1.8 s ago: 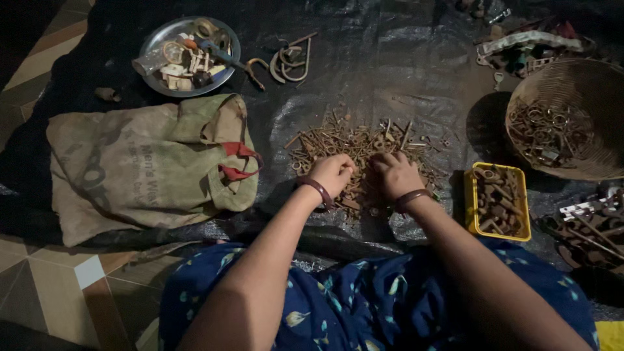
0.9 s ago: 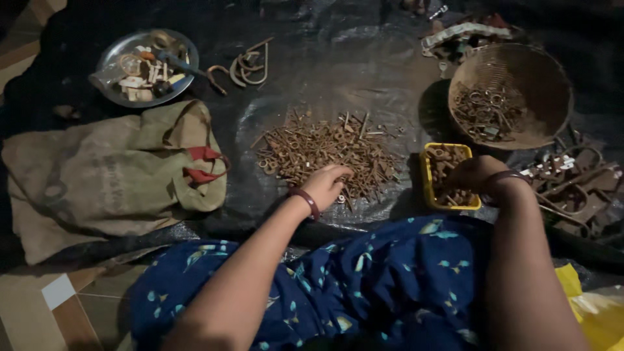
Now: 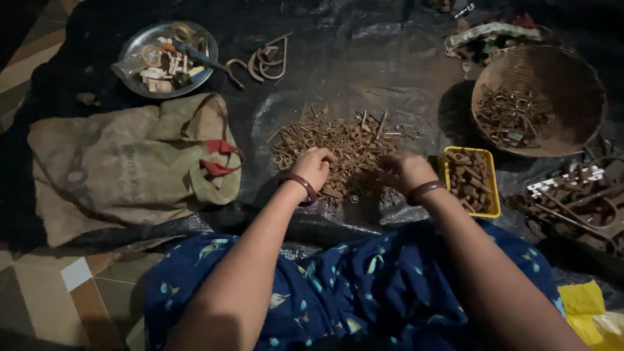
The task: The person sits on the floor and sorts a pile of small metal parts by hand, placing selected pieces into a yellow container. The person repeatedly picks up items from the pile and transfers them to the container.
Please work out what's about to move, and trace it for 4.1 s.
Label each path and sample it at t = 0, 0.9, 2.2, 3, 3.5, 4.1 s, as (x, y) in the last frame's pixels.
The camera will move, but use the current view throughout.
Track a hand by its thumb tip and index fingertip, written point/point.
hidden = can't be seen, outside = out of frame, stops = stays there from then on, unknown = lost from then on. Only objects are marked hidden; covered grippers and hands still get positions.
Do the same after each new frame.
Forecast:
left hand: (326, 162)/(332, 160) (330, 161)/(336, 156) (430, 192)/(446, 177) (345, 165)/(358, 149) (317, 172)/(327, 155) (333, 174)/(341, 164)
right hand: (383, 177)/(381, 166) (358, 169)/(358, 161) (475, 165)/(479, 162) (431, 155)/(423, 145) (383, 178)/(372, 164) (366, 177)/(360, 168)

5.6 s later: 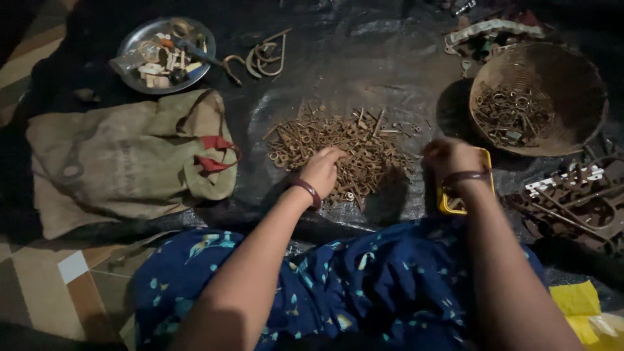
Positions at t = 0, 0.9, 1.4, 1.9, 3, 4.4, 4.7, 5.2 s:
left hand: (334, 166)/(345, 155) (333, 168)/(342, 154) (338, 174)/(354, 159) (328, 169)/(340, 153) (278, 144)/(280, 131) (287, 142)/(286, 126) (288, 132)/(291, 118) (281, 108)/(278, 84)
right hand: (428, 156)/(427, 151) (352, 184)/(346, 174) (479, 159)/(484, 150) (478, 165)/(484, 158) (320, 207)/(307, 200) (415, 132)/(426, 125) (389, 134)/(391, 125) (396, 113)/(400, 97)

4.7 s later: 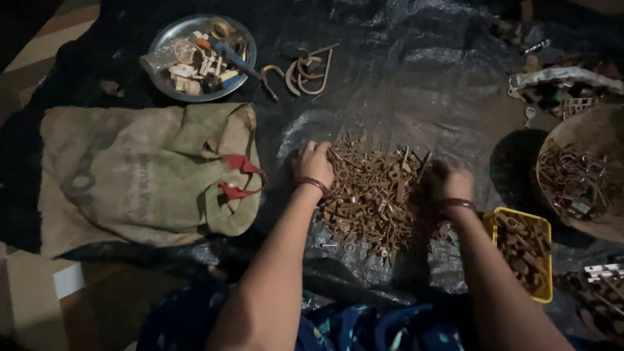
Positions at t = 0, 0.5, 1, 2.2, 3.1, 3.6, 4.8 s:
pile of rusty nails, screws and washers: (372, 195) (370, 200) (370, 205) (374, 210) (380, 191) (370, 197) (387, 192)
left hand: (324, 161)/(329, 145) (320, 134)/(321, 108) (330, 123)/(341, 109) (362, 165)/(379, 163) (343, 200)/(354, 176) (341, 201)/(351, 180) (337, 197)/(352, 185)
right hand: (432, 174)/(436, 164) (448, 156)/(455, 140) (452, 150)/(440, 144) (384, 175)/(387, 163) (429, 183)/(434, 168) (480, 151)/(491, 152) (427, 213)/(428, 203)

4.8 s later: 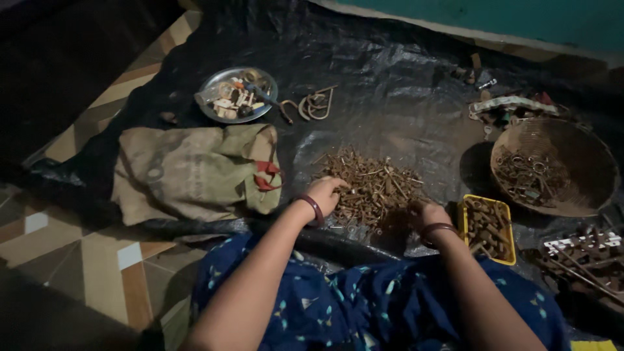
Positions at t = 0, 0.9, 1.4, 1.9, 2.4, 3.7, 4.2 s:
left hand: (336, 194)/(346, 185) (329, 189)/(335, 182) (332, 189)/(335, 182) (334, 189)/(336, 179) (335, 186)/(339, 180) (346, 188)/(351, 193) (337, 179)/(346, 185)
right hand: (409, 213)/(410, 206) (378, 204)/(376, 194) (371, 206)/(375, 193) (369, 179)/(369, 171) (362, 181)/(364, 173) (379, 202)/(378, 195) (367, 209)/(370, 202)

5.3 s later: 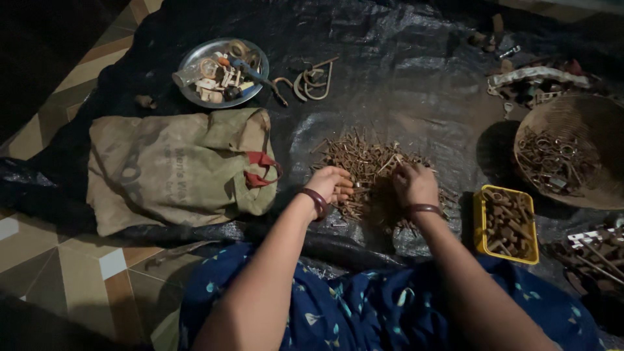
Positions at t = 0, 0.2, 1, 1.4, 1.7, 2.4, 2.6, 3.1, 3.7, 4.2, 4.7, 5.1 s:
handful of rusty nuts and bolts: (339, 188) (343, 187) (341, 185) (346, 188) (375, 198) (512, 227) (511, 226) hidden hidden hidden hidden hidden
small rusty nut: hidden hidden (399, 157) (490, 174) (554, 211) (513, 222) (508, 229) hidden hidden hidden hidden hidden
left hand: (341, 177)/(347, 175) (346, 177)/(351, 176) (340, 182)/(347, 174) (349, 188)/(351, 176) (383, 194)/(387, 192) (511, 233)/(516, 233) (506, 230)/(515, 231) (441, 191)/(447, 189) (351, 191)/(360, 178) (357, 186)/(365, 178) stops
right hand: (395, 180)/(400, 170) (395, 174)/(398, 161) (395, 169)/(397, 160) (492, 177)/(494, 170) (558, 213)/(563, 211) (517, 226)/(519, 221) (510, 230)/(524, 234) (519, 232)/(536, 230) (435, 191)/(438, 175) (383, 204)/(376, 181) (408, 183)/(402, 180) (398, 193)/(403, 194)

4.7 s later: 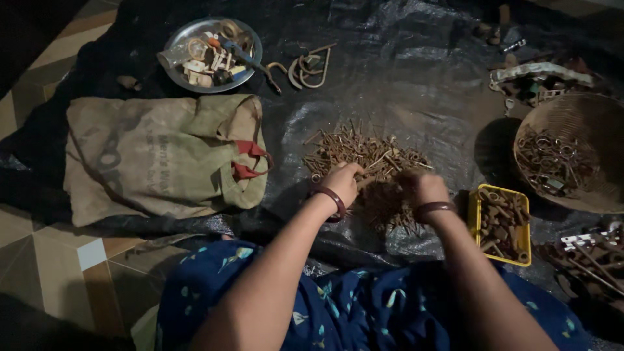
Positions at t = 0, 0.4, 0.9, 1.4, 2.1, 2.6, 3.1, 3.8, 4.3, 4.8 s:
left hand: (352, 180)/(359, 172) (352, 178)/(359, 171) (368, 176)/(374, 179) (355, 164)/(359, 162) (351, 162)/(356, 160) (353, 160)/(357, 159) (351, 165)/(358, 169) (349, 158)/(351, 149) (347, 163)/(352, 151) (346, 176)/(347, 163)
right hand: (402, 180)/(396, 176) (391, 190)/(395, 190) (401, 186)/(399, 178) (388, 184)/(392, 175) (420, 183)/(428, 167) (381, 193)/(380, 187) (397, 176)/(396, 166) (379, 188)/(380, 168) (372, 216)/(366, 209) (535, 199)/(533, 190)

